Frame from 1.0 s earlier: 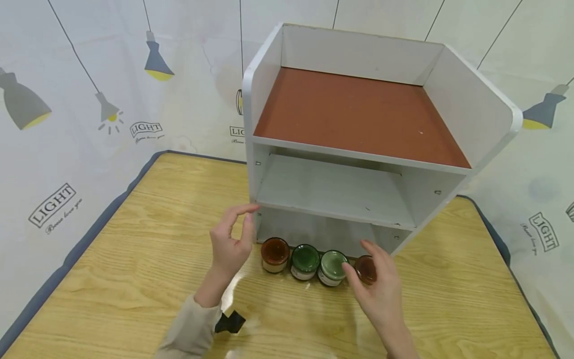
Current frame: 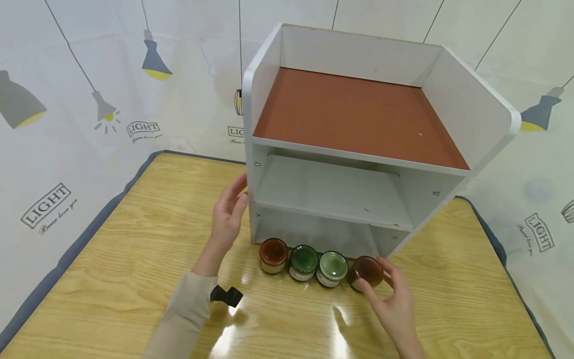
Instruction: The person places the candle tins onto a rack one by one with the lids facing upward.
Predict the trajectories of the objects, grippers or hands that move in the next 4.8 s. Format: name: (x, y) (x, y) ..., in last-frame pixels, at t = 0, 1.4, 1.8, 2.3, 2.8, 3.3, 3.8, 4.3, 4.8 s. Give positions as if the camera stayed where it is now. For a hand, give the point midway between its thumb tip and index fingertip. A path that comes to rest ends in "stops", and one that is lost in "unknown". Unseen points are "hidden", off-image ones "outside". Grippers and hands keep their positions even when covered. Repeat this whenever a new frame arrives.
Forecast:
amber glass candle jar with black lid: (366, 273) (367, 274) (367, 274) (373, 274) (378, 268) (381, 263) (387, 258) (394, 248) (399, 237)
right hand: (365, 266) (361, 270) (362, 272) (367, 271) (371, 265) (375, 260) (381, 256) (386, 246) (390, 236)

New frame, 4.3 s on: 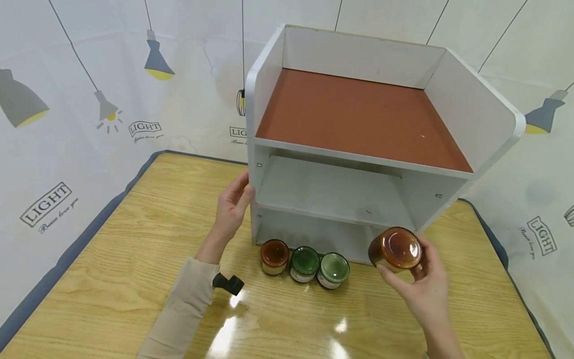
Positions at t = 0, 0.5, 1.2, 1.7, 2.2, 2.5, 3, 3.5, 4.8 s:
amber glass candle jar with black lid: (396, 250) (401, 239) (402, 220) (405, 200) (403, 182) (402, 166) (397, 141) (379, 119) (307, 99)
right hand: (388, 248) (392, 238) (392, 221) (394, 202) (394, 185) (392, 168) (391, 145) (372, 123) (306, 99)

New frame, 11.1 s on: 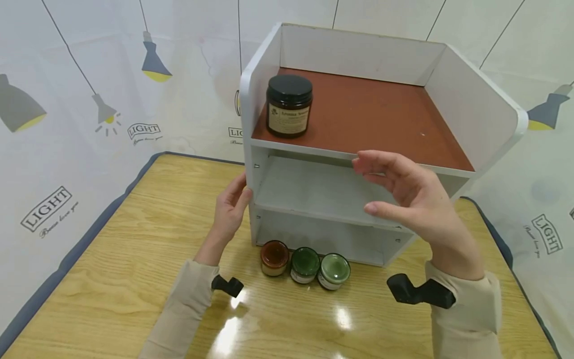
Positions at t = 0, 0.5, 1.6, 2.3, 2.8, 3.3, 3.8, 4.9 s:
right hand: (359, 181) (355, 202) (347, 236) (349, 254) (346, 264) (347, 265) (339, 270) (332, 269)

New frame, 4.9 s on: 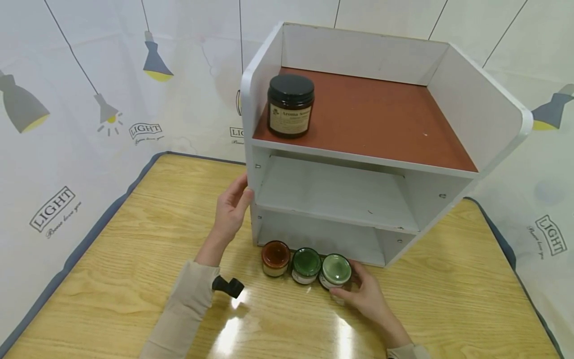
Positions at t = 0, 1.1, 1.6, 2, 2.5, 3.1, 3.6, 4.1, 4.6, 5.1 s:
light green glass candle jar with black lid: (335, 272) (342, 271) (347, 269) (354, 266) (361, 262) (369, 258) (375, 252) (379, 247) (384, 236) (390, 230)
right hand: (333, 269) (339, 269) (344, 268) (350, 266) (357, 263) (364, 259) (369, 252) (374, 247) (379, 237) (383, 229)

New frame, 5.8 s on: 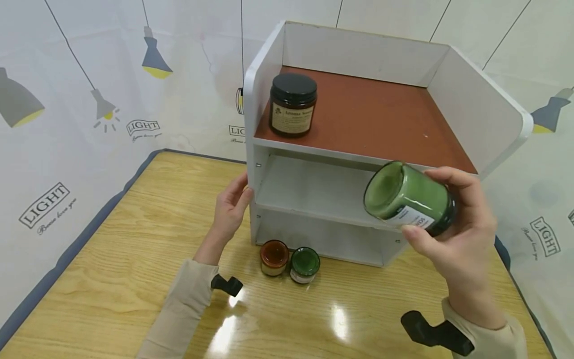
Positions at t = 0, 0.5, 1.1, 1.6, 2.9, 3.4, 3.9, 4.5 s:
light green glass candle jar with black lid: (409, 199) (412, 172) (409, 136) (385, 121) (348, 113) (343, 112) stops
right hand: (408, 196) (417, 165) (399, 122) (376, 114) (339, 105) stops

